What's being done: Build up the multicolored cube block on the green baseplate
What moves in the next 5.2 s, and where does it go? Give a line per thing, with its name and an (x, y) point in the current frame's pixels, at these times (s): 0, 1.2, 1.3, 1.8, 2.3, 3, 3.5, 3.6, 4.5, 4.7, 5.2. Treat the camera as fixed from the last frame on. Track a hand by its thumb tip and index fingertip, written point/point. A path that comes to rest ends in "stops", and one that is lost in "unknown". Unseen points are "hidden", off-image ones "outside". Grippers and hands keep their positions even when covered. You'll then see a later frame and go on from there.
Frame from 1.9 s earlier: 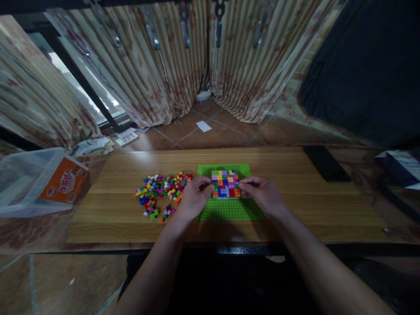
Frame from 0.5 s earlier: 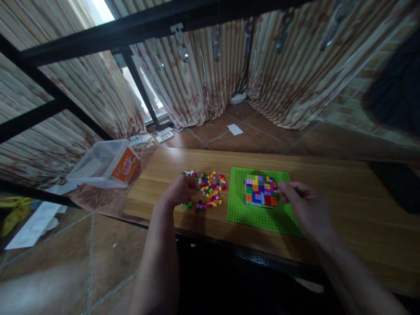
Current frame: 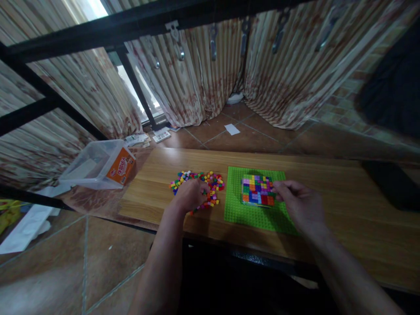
small orange-red brick: hidden hidden hidden (253, 195) (259, 190) (271, 197) hidden hidden hidden hidden hidden
left hand: (203, 198)/(209, 197) (217, 194)/(216, 197) (224, 193)/(223, 196) (261, 200)/(256, 196) (257, 207)/(261, 200) (265, 216)/(267, 199) (262, 215)/(271, 196) (260, 216)/(270, 194) (260, 211)/(265, 194) (260, 212)/(265, 195) (262, 215)/(268, 196)
right hand: (274, 183)/(273, 189) (276, 180)/(273, 190) (276, 182)/(273, 190) (256, 201)/(249, 199) (263, 191)/(257, 190) (273, 198)/(273, 197) (271, 195)/(274, 197) (272, 195)/(275, 197) (272, 195)/(273, 199) (270, 197)/(273, 199) (268, 195)/(272, 197)

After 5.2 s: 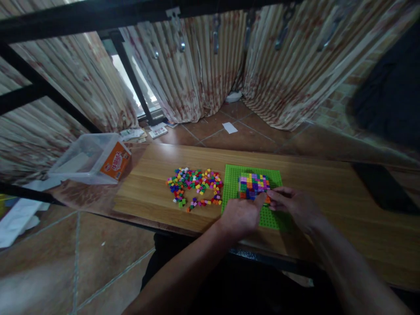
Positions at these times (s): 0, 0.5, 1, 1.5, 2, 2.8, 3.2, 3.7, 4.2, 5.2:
small white brick: hidden hidden hidden hidden hidden hidden (222, 173) (254, 189) hidden hidden
left hand: (258, 212)/(263, 195) (235, 190)/(237, 193) (174, 179)/(177, 176) (185, 170)/(185, 170) (182, 173)/(186, 172) (189, 169)/(190, 169) (220, 174)/(224, 177) (251, 191)/(257, 190) (252, 188)/(258, 181) (254, 187)/(259, 178)
right hand: (264, 194)/(268, 195) (271, 187)/(273, 193) (273, 186)/(272, 190) (271, 186)/(270, 191) (273, 184)/(273, 190) (272, 182)/(271, 189) (277, 180)/(275, 188) (274, 181)/(269, 188) (270, 182)/(266, 187) (260, 186)/(264, 177)

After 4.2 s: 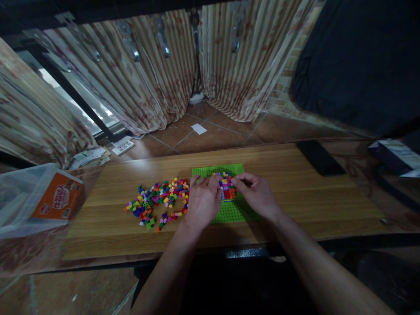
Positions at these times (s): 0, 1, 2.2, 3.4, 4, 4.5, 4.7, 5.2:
small pale pink brick: hidden hidden hidden hidden hidden (165, 186) (181, 184) (213, 189)
left hand: (218, 189)/(222, 181) (219, 188)/(222, 178) (161, 207)/(163, 206) (154, 197)/(160, 191) (160, 194)/(164, 195) (161, 188)/(164, 189) (181, 187)/(183, 189) (210, 191)/(216, 193)
right hand: (231, 180)/(231, 185) (225, 185)/(228, 175) (229, 178)/(231, 174) stops

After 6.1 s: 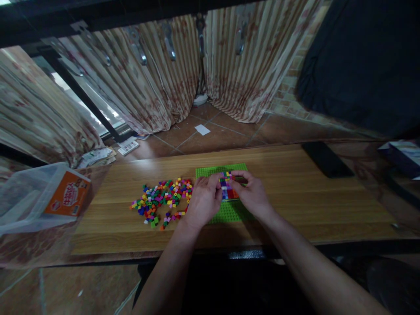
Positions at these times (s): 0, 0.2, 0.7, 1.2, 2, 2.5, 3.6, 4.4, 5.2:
left hand: (218, 190)/(224, 179) (218, 190)/(223, 176) (218, 190)/(224, 176) (218, 190)/(224, 176) (165, 201)/(169, 201) (179, 201)/(180, 196) (219, 192)/(216, 189) (210, 189)/(212, 188) (215, 187)/(213, 187)
right hand: (229, 180)/(229, 175) (224, 184)/(228, 172) (225, 184)/(228, 172) (225, 184)/(228, 172) (234, 175)/(236, 173) (232, 177)/(234, 173) (219, 187)/(214, 185) (220, 188)/(219, 190) (220, 188)/(216, 191)

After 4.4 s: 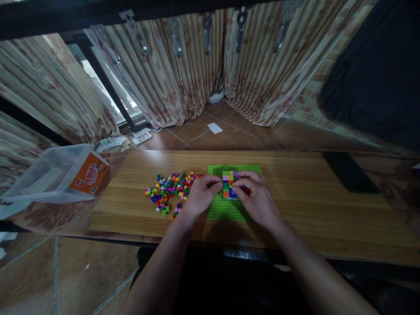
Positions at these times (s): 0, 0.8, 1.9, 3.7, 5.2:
left hand: (224, 186)/(226, 185) (228, 185)/(226, 184) (228, 185)/(226, 184) (185, 195)/(184, 196) (227, 188)/(224, 188)
right hand: (234, 186)/(232, 188) (234, 186)/(229, 188) (237, 184)/(239, 171) (249, 173)/(245, 171) (233, 188)/(232, 188)

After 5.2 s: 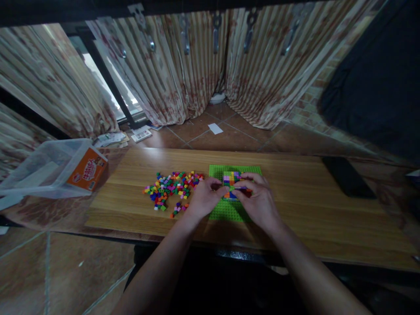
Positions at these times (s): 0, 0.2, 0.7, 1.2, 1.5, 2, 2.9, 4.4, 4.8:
small yellow brick: hidden hidden hidden hidden hidden hidden (203, 205) (226, 194) (237, 190)
left hand: (228, 188)/(225, 189) (230, 188)/(225, 189) (231, 188)/(225, 188) (230, 189)/(226, 187) (223, 182)/(221, 185) (189, 169)/(187, 171) (186, 177)/(189, 181) (200, 181)/(203, 185) (204, 182)/(206, 185)
right hand: (234, 189)/(232, 189) (237, 188)/(236, 186) (237, 186)/(239, 179) (237, 186)/(238, 179) (249, 178)/(247, 176) (221, 202)/(215, 202) (204, 207)/(202, 206) (229, 195)/(221, 193) (240, 192)/(236, 192)

